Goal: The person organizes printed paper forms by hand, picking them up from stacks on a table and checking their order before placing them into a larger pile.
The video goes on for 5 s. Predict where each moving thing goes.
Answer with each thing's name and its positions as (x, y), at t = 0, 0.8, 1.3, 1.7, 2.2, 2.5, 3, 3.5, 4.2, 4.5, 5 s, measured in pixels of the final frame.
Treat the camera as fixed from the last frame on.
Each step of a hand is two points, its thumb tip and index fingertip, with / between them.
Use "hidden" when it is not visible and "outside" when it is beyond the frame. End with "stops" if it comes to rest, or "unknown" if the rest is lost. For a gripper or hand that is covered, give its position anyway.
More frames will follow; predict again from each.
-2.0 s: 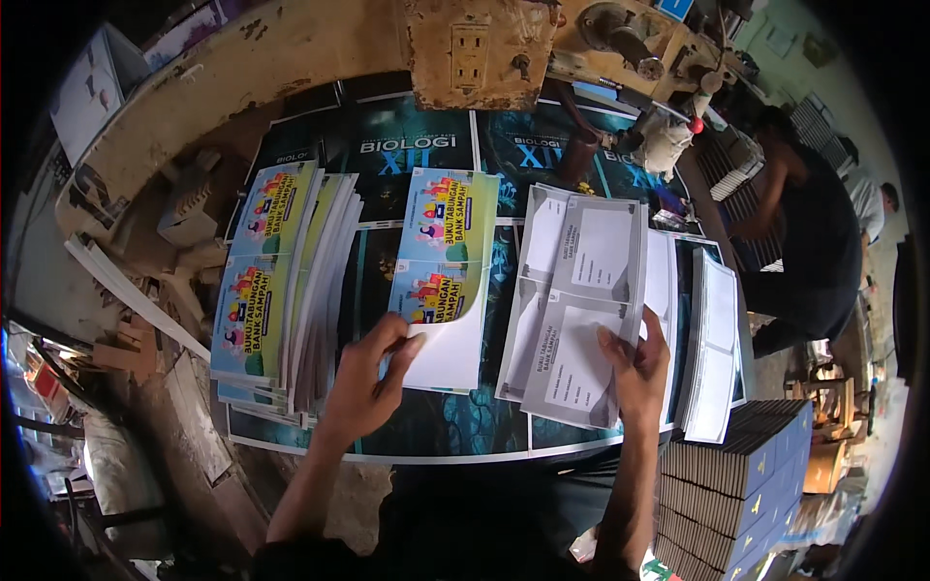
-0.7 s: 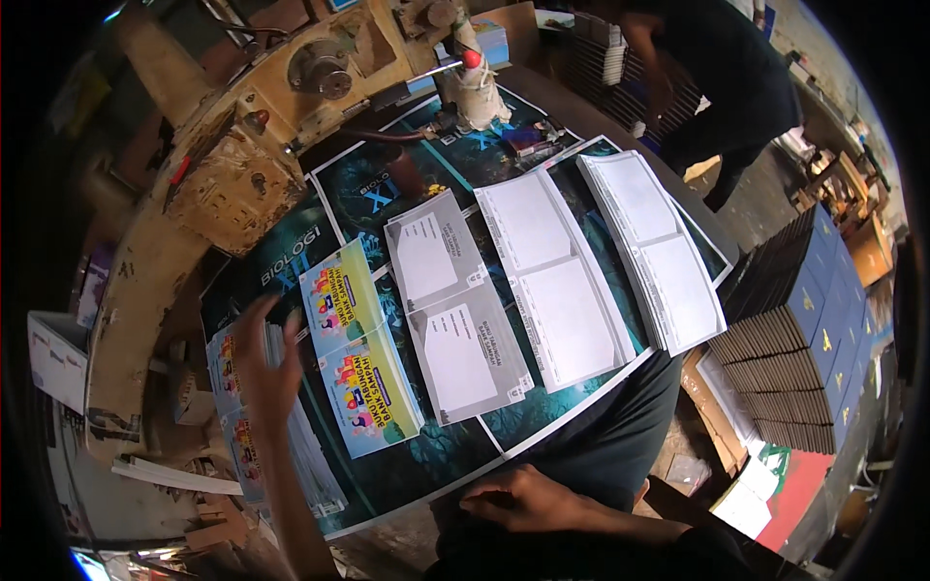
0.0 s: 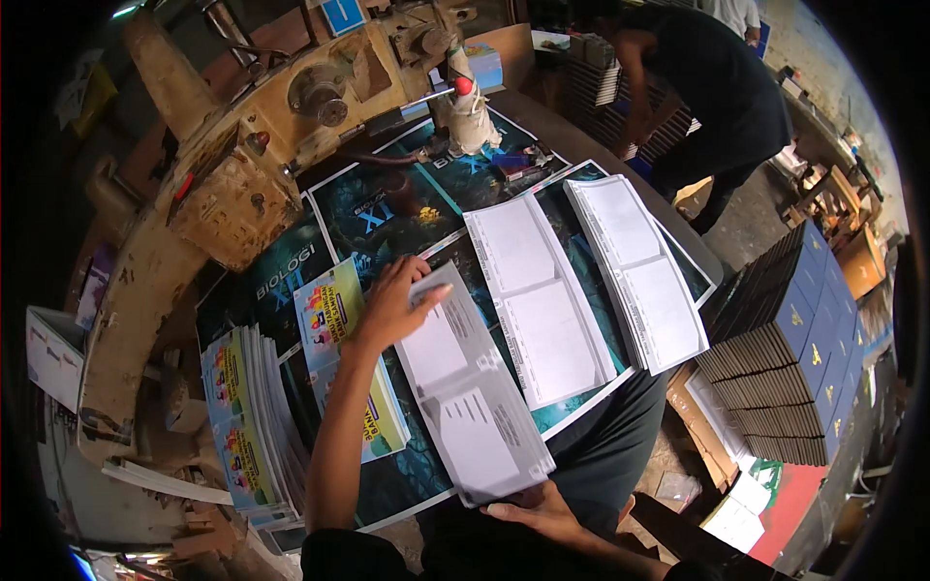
stack of grey printed title pages: (465, 385) (416, 488) (415, 482) (465, 416) (434, 335) (431, 315) (429, 325) stops
dark brown hammer: (431, 228) (431, 228) (431, 228) (431, 228) (430, 207) (426, 148) (436, 167) stops
set of printed forms: hidden hidden hidden hidden hidden hidden hidden (642, 270) (581, 292) (562, 296) (500, 300)
left hand: (446, 290)/(424, 274) (348, 534)/(308, 513) (346, 526)/(316, 508) (441, 503)/(440, 501) (432, 421)/(450, 409) (428, 402)/(440, 390) (422, 441)/(436, 428) (590, 388)/(579, 360) (560, 391)/(562, 377) (488, 419)/(466, 391) (432, 417)/(422, 421)
right hand: (490, 508)/(493, 476) (538, 464)/(499, 433) (497, 454)/(497, 395) (444, 321)/(438, 282) (423, 230)/(445, 206) (416, 169)/(427, 137) (475, 171)/(491, 145) (680, 288)/(699, 268) (611, 304)/(615, 271) (602, 280)/(618, 277) (526, 322)/(541, 276)

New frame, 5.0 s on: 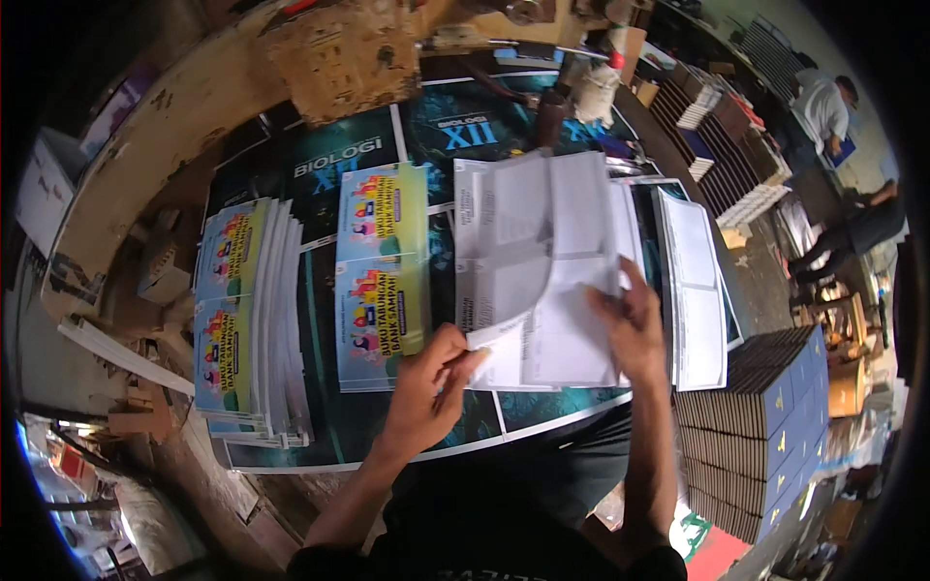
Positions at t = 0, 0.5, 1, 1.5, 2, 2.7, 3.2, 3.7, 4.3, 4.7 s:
set of printed forms: (567, 269) (519, 267) (402, 278) (222, 290) (226, 307) stops
set of printed forms: hidden hidden hidden hidden (698, 295) (724, 320) (621, 286) (630, 283) (519, 271) (507, 264)
left hand: (481, 360)/(469, 361) (400, 392)/(391, 337) (362, 373)/(359, 368) (193, 323)/(194, 300) (256, 288)/(227, 261) (618, 365)/(610, 353) (601, 385)/(603, 356) (501, 360)/(486, 361) (440, 385)/(418, 332) (357, 359)/(350, 368)
right hand: (594, 299)/(616, 263) (567, 281)/(587, 264) (437, 286)/(461, 257) (439, 358)/(442, 297) (706, 329)/(734, 319) (729, 354)/(742, 327) (652, 324)/(662, 294) (644, 322)/(669, 288) (567, 311)/(576, 265) (521, 302)/(553, 260)

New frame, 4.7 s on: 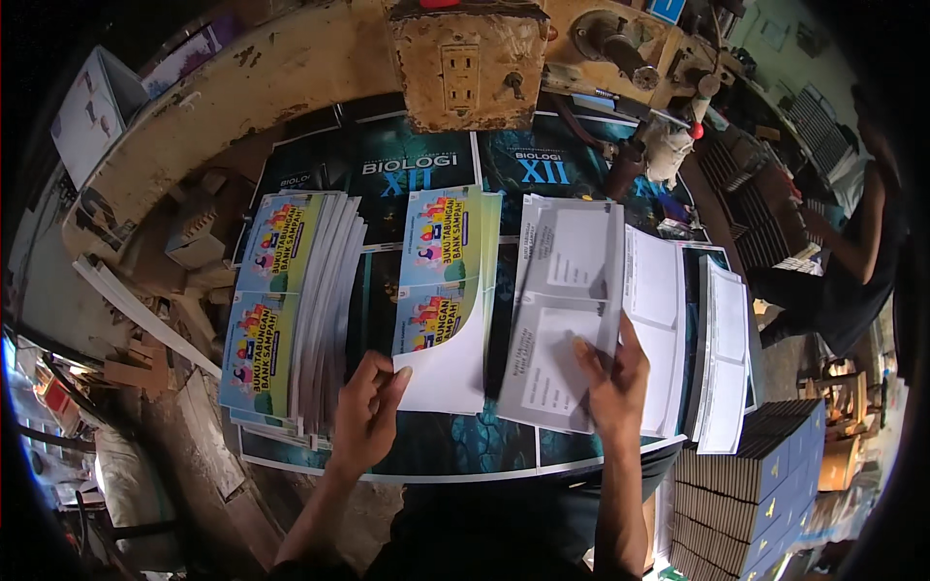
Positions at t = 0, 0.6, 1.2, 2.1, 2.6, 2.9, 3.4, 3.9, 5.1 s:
set of printed forms: (567, 308) (398, 305) (286, 288) (286, 288) (286, 288) (286, 288) (286, 288) (286, 288) hidden
set of printed forms: hidden hidden (734, 363) (771, 375) (683, 349) (671, 349) (577, 317) (564, 310) (280, 283)
left hand: (408, 375)/(397, 382) (348, 327)/(336, 298) (266, 270)/(237, 243) (648, 416)/(652, 409) (579, 408)/(579, 380) (549, 404)/(543, 391) (521, 425)/(519, 385) (396, 376)/(389, 384) (265, 285)/(241, 256)
right hand: (575, 347)/(607, 310) (430, 367)/(461, 302) (720, 386)/(747, 382) (753, 393)/(764, 377) (711, 355)/(703, 357) (671, 371)/(689, 351) (612, 356)/(621, 318) (575, 340)/(599, 306) (718, 390)/(740, 380)

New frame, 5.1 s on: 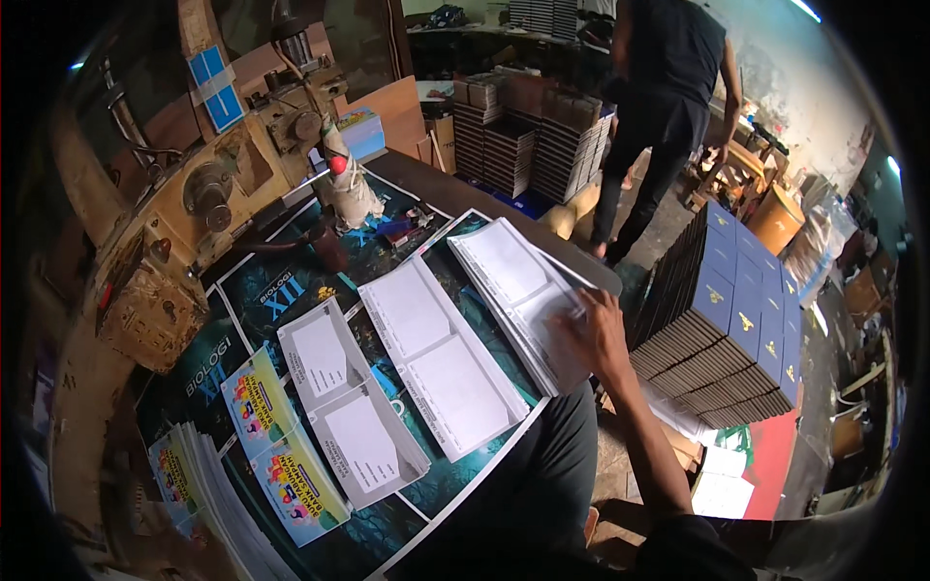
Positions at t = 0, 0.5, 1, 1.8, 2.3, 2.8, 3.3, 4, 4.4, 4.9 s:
set of printed forms: (526, 298) (576, 297) (547, 291) (435, 353) (414, 356) (337, 403) (309, 416) hidden hidden (188, 521)
set of printed forms: hidden hidden hidden hidden hidden hidden hidden hidden (524, 298) (570, 297)
left hand: (191, 519)/(165, 511) (510, 423)/(491, 404) (512, 425)/(493, 408) (463, 446)/(447, 430) (376, 470)/(364, 476) (372, 499)/(344, 467) (272, 520)/(278, 528) (229, 500)/(223, 489) (180, 506)/(159, 500) (514, 424)/(491, 401)
right hand: (560, 319)/(576, 290) (612, 303)/(613, 286) (588, 305)/(588, 292) (488, 349)/(493, 327) (483, 350)/(494, 311) (418, 390)/(409, 356) (362, 420)/(362, 375) (324, 468)/(308, 406) (560, 322)/(582, 295) (608, 311)/(611, 288)

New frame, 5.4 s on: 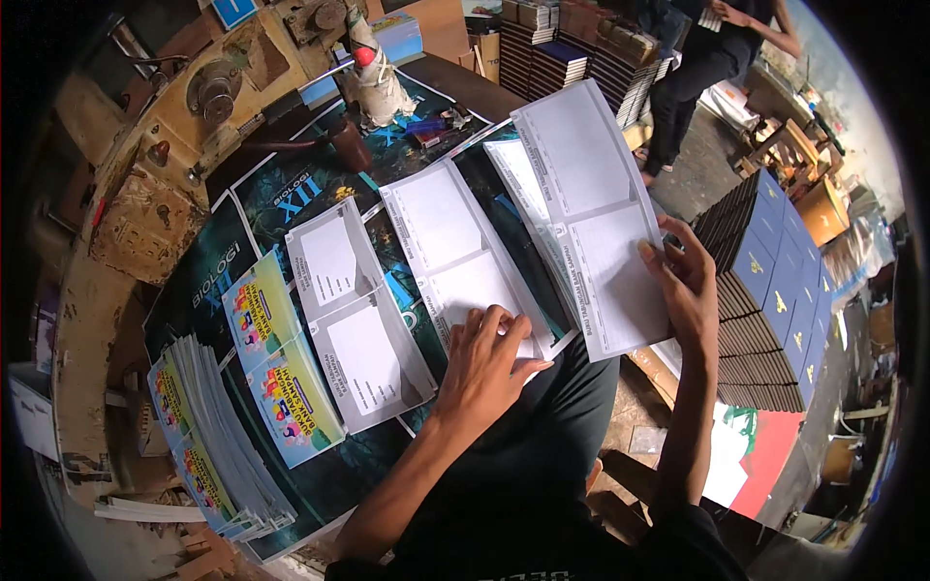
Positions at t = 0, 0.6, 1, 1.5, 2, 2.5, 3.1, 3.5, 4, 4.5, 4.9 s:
set of printed forms: (596, 218) (581, 216) (577, 220) (463, 271) (461, 271) (456, 264) (363, 312) (334, 316) (266, 369) (179, 440) (179, 440)
left hand: (539, 357)/(521, 337) (537, 358)/(520, 342) (529, 358)/(525, 349) (474, 367)/(458, 342) (419, 410)/(394, 389) (383, 387)/(369, 386) (346, 448)/(315, 425) (279, 444)/(278, 444) (250, 415)/(234, 406) (181, 459)/(166, 456) (429, 367)/(422, 345)
right hand: (647, 249)/(654, 223) (633, 244)/(639, 219) (630, 247)/(637, 218) (534, 283)/(530, 250) (506, 294)/(536, 252) (503, 284)/(522, 237) (414, 291)/(436, 270) (374, 333)/(386, 282) (296, 408)/(278, 350) (554, 245)/(603, 197) (614, 243)/(635, 225)

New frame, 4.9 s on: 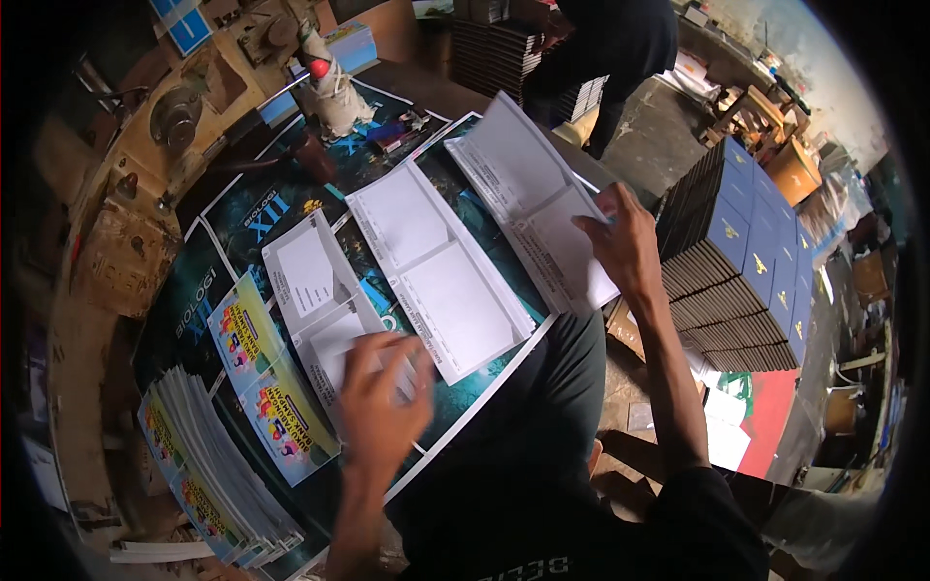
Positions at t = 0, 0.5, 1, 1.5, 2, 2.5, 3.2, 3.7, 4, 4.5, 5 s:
set of printed forms: (535, 206) (573, 210) (447, 256) (443, 259) (351, 317) (334, 323) (234, 414) (181, 465) stops
set of printed forms: hidden hidden hidden hidden hidden hidden (523, 218) (530, 210) (544, 209) (577, 218) (490, 241)
left hand: (416, 366)/(406, 345) (502, 332)/(488, 323) (482, 361)/(474, 339) (386, 402)/(369, 390) (344, 422)/(332, 407) (283, 458)/(281, 465) (215, 461)/(212, 448) (163, 469)/(147, 469) (425, 359)/(416, 321) (479, 328)/(467, 325) (448, 332)/(443, 343)
right hand: (586, 223)/(605, 203) (615, 229)/(618, 207) (501, 266)/(503, 237) (481, 271)/(512, 239) (408, 322)/(406, 278) (362, 340)/(373, 294) (272, 452)/(253, 390) (571, 225)/(593, 199) (582, 237)/(605, 205) (610, 243)/(614, 213) (519, 266)/(521, 228)

